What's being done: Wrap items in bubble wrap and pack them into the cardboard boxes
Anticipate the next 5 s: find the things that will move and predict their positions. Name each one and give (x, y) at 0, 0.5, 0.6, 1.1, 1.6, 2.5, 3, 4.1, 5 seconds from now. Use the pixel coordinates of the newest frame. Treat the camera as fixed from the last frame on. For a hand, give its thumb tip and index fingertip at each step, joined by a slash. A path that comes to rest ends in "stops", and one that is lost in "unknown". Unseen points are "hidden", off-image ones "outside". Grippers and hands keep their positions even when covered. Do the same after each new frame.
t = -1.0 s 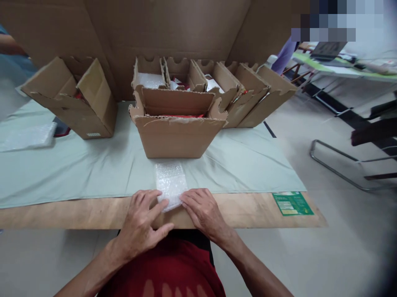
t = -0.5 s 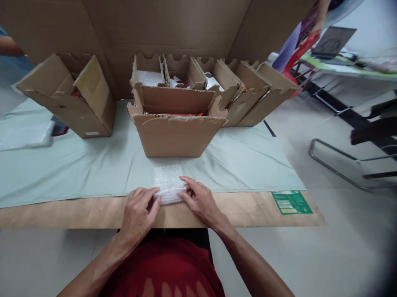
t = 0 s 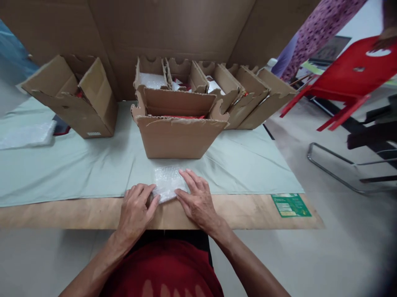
bubble-wrapped item: (170, 184) (165, 198) (166, 198) (182, 209) (211, 183) (156, 125) (154, 130) hidden (160, 161)
open cardboard box with red snack bags: (179, 126) (179, 126) (179, 126) (179, 126) (179, 126) (185, 130) (184, 130) (180, 132) (204, 155)
left hand: (156, 193)/(156, 186) (167, 210)/(170, 198) (168, 207)/(171, 198) (178, 217)/(181, 216) (148, 134)/(149, 114) (149, 142)/(152, 139) (152, 141)/(153, 138) (158, 131)/(150, 117) (162, 175)/(157, 156)
right hand: (181, 194)/(176, 194) (178, 206)/(173, 206) (178, 206)/(174, 206) (179, 216)/(177, 205) (221, 178)/(222, 179) (155, 120)/(158, 118) (156, 125)/(156, 124) (213, 137)/(219, 118) (233, 168)/(246, 139)

